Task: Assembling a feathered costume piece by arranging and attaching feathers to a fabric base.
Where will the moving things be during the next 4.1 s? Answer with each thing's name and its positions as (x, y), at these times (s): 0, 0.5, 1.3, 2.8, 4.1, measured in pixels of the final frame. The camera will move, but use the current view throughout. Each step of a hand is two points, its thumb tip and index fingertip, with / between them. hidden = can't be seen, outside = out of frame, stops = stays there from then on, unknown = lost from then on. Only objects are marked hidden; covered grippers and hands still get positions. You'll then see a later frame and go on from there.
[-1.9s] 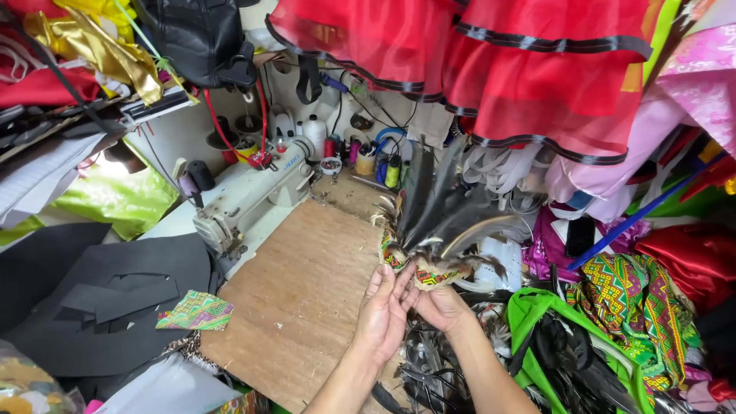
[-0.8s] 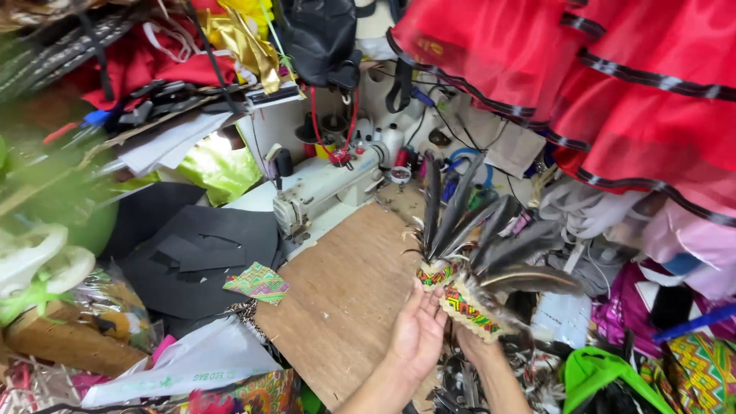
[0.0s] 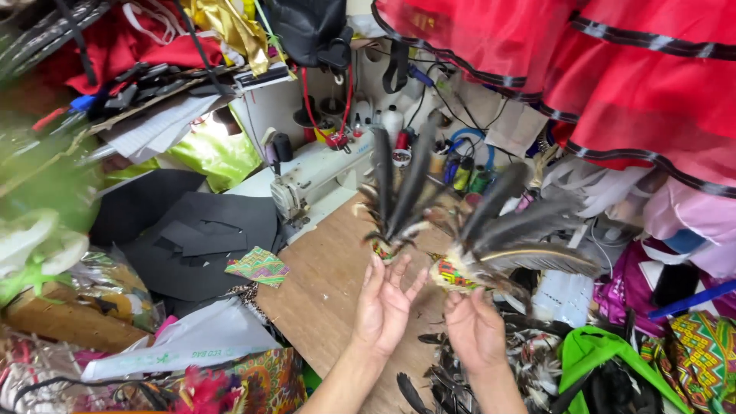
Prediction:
feathered armband with upright dark plumes: (390, 219) (408, 227) (414, 214) (408, 213) (402, 233)
feathered armband with a curved brown plume: (474, 253) (447, 256) (459, 238) (434, 232) (434, 247)
left hand: (376, 261)/(380, 262) (387, 260)/(389, 258) (427, 272)/(428, 251) (406, 242)/(406, 217) (404, 254)/(410, 241)
right hand: (474, 287)/(471, 282) (453, 284)/(454, 264) (456, 263)/(442, 251) (445, 250)/(447, 264) (445, 274)/(441, 280)

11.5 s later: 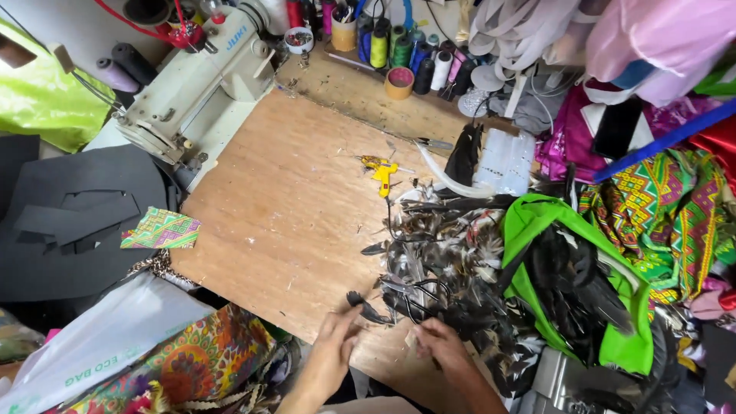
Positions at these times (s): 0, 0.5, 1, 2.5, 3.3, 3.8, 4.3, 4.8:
green patterned fabric scrap: (162, 230) (146, 220) (160, 235) hidden hidden hidden hidden hidden
black-handled metal scissors: (408, 294) (408, 294) (408, 294) (408, 294) (408, 294) (408, 294) (408, 294) (411, 268)
green bag of black feathers: (573, 282) (573, 282) (573, 282) (573, 282) (586, 264) (576, 268) stops
left hand: (349, 342)/(364, 305) (202, 221)/(177, 227) (170, 229)/(159, 236) (364, 343)/(363, 348) (365, 358)/(367, 355) (348, 342)/(356, 337) (354, 333)/(358, 324) (343, 330)/(346, 320)

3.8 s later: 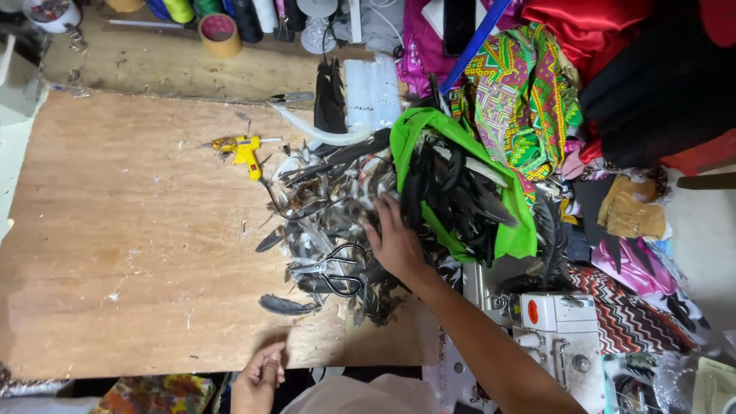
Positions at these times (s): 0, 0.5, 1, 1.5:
black-handled metal scissors: (331, 269) (331, 269) (312, 251) (298, 259)
left hand: (277, 355)/(284, 345) (282, 342)/(283, 329) (268, 345)/(268, 333) (290, 303)/(293, 310)
right hand: (365, 228)/(373, 203) (340, 344)/(326, 346) (336, 244)/(334, 238) (397, 236)/(381, 239)

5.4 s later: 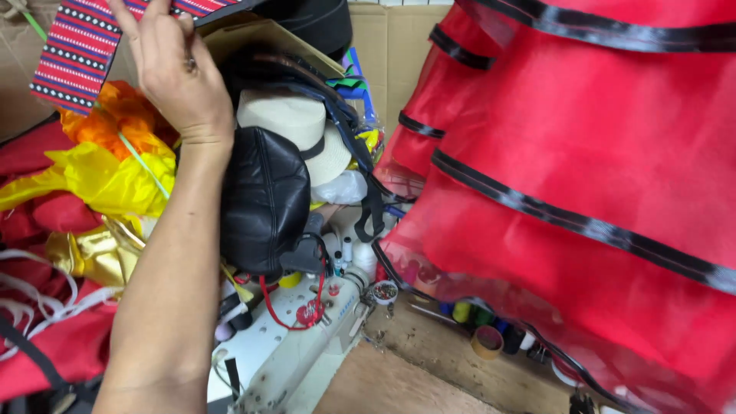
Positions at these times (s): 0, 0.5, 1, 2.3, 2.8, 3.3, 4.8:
red striped fabric headdress base: (103, 29) (409, 376) outside outside outside outside outside
left hand: (184, 39)/(191, 40) outside outside outside outside outside outside

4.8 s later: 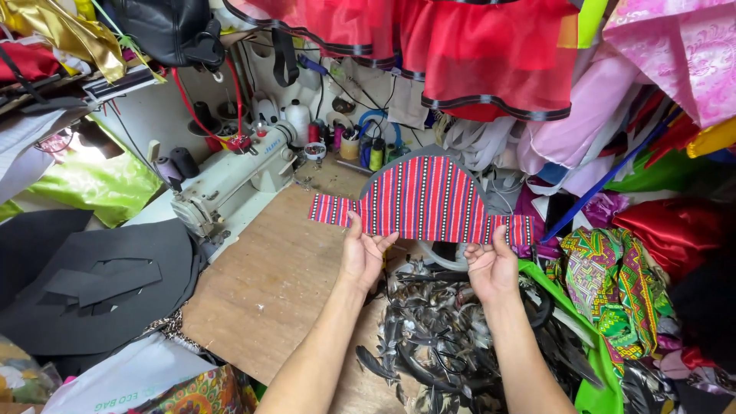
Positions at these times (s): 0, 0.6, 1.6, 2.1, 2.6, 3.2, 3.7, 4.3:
red striped fabric headdress base: (422, 200) (333, 238) (290, 303) (297, 310) (310, 295) (311, 291) stops
left hand: (348, 207)/(373, 213) (266, 250)/(288, 253) (314, 324)/(318, 310) (291, 294)/(269, 280) (297, 255)/(294, 257) (303, 273)/(296, 261) (312, 247)/(314, 248) (371, 334)/(377, 333)
right hand: (502, 224)/(489, 241) (434, 295)/(429, 300) (370, 296)/(368, 289) (457, 377)/(464, 362) (431, 400)/(428, 395) outside outside (440, 257)/(449, 244)

